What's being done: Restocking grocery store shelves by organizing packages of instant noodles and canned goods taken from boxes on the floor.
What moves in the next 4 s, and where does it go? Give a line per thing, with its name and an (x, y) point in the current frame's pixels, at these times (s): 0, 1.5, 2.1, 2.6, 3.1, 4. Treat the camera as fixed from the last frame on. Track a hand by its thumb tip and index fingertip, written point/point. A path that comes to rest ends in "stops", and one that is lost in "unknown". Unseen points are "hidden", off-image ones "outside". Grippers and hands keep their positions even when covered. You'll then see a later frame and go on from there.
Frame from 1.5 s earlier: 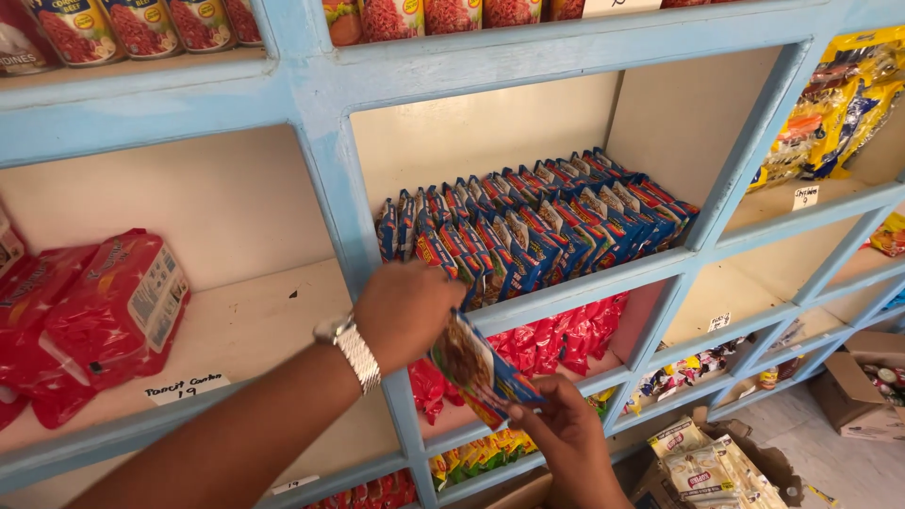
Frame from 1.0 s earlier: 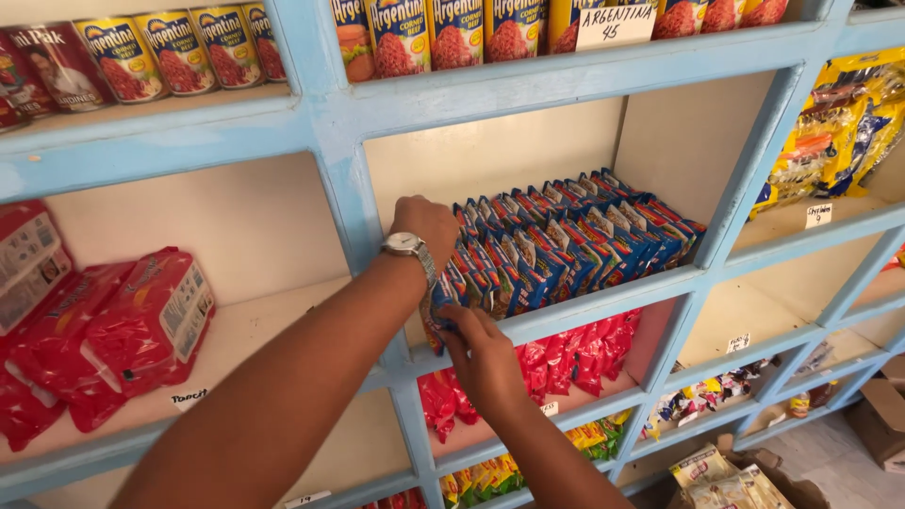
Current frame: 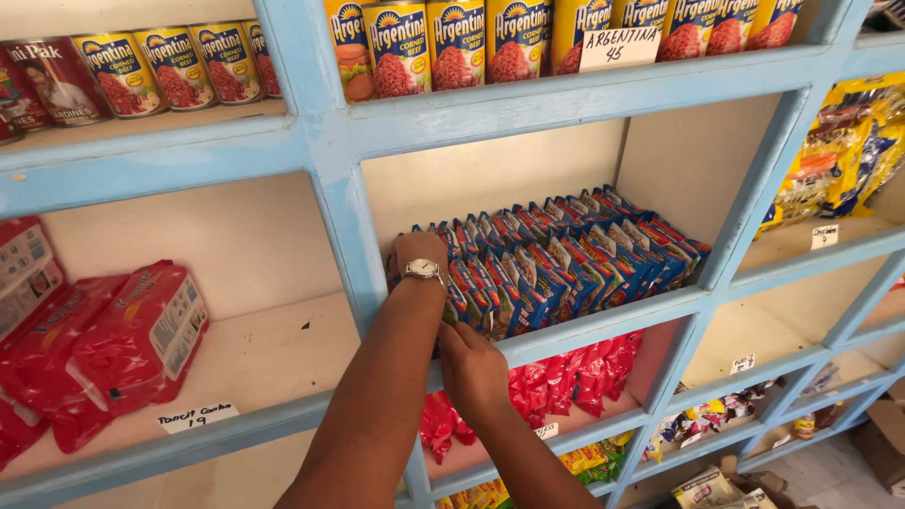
left hand: (428, 265)/(417, 261) outside outside outside outside outside
right hand: (445, 345)/(437, 323) outside outside outside outside outside

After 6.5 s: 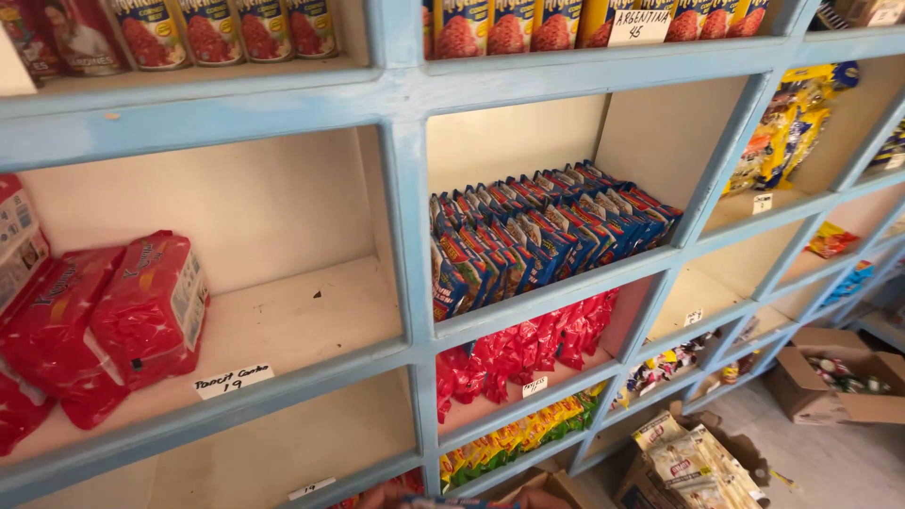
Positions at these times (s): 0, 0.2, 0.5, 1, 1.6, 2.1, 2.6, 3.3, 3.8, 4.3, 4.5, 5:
blue instant noodle packet: hidden (487, 469) (520, 361) (452, 266) (441, 280) (452, 287) (458, 284) (458, 281) (457, 280) hidden hidden hidden

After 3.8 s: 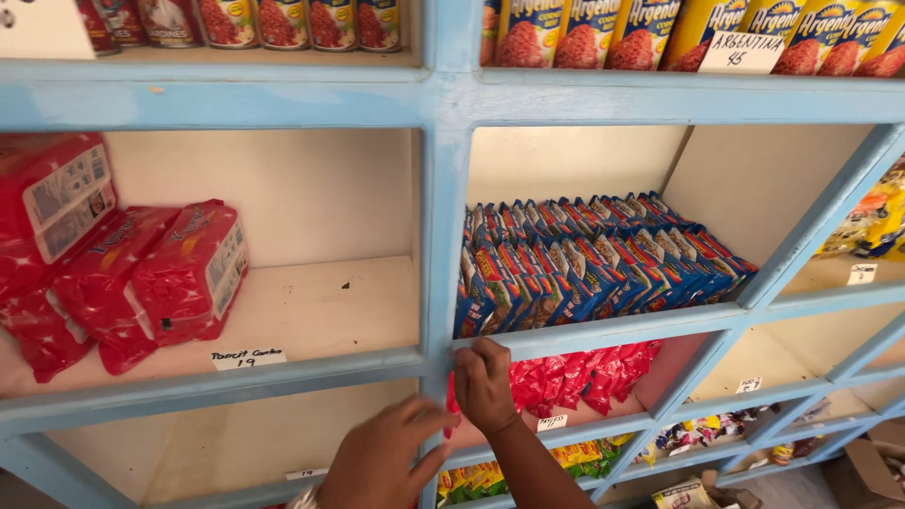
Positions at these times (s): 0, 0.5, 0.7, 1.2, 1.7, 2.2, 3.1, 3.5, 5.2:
left hand: (443, 457)/(451, 424) outside outside outside outside outside outside outside unknown
right hand: (459, 364)/(459, 351) (476, 360)/(472, 352) (491, 358)/(486, 354) (456, 404)/(459, 392) outside outside outside outside unknown

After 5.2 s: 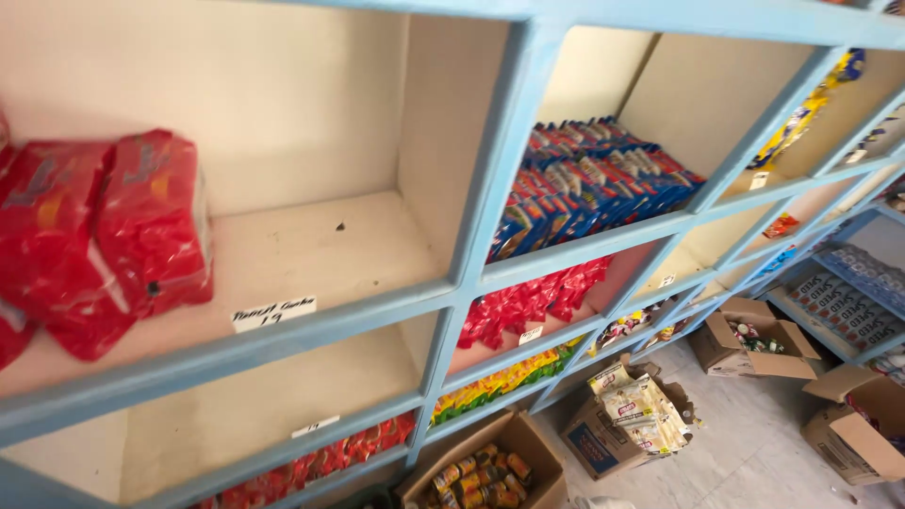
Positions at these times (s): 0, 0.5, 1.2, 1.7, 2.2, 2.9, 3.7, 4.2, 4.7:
yellow instant noodle packet: hidden hidden (644, 307) (693, 158) (647, 123) (642, 126) (650, 126) (660, 122) (658, 130)

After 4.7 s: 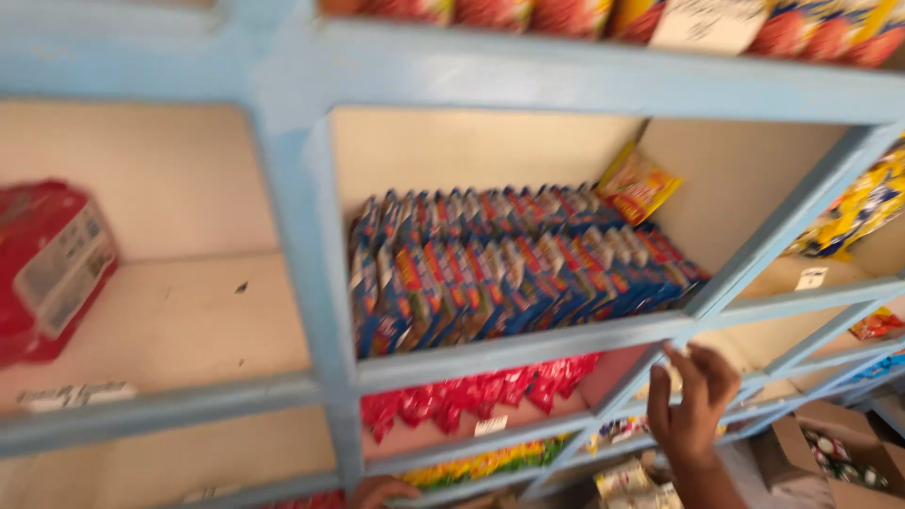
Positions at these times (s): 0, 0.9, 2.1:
left hand: outside/(410, 496) outside outside
right hand: (655, 365)/(665, 347) outside outside

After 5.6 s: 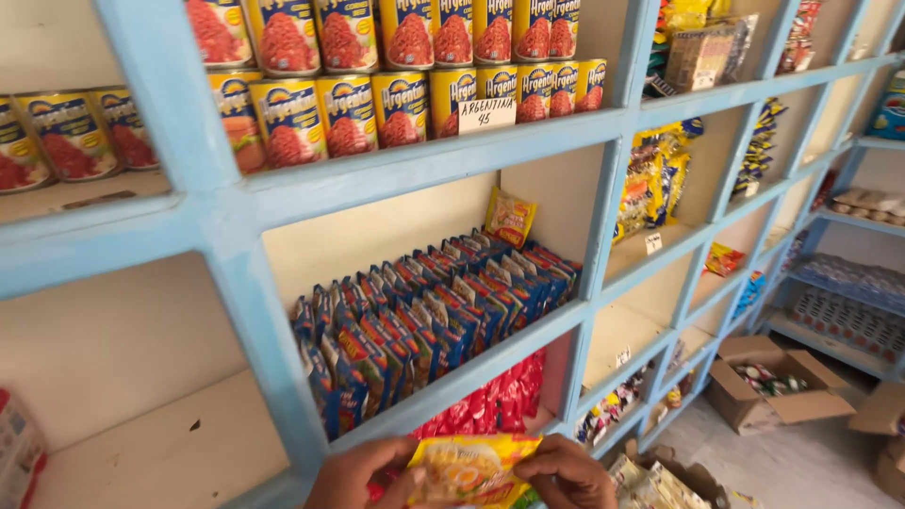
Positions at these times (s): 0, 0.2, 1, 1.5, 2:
yellow instant noodle packet: (471, 471) (499, 376) (487, 226) (485, 229) (498, 230)
left hand: (426, 458)/(428, 431) (453, 367)/(449, 354) (448, 219)/(448, 218) (450, 215)/(446, 217) (466, 212)/(459, 211)
right hand: (527, 474)/(522, 471) (556, 400)/(542, 391) (527, 250)/(517, 225) (521, 255)/(513, 227) (518, 256)/(514, 222)

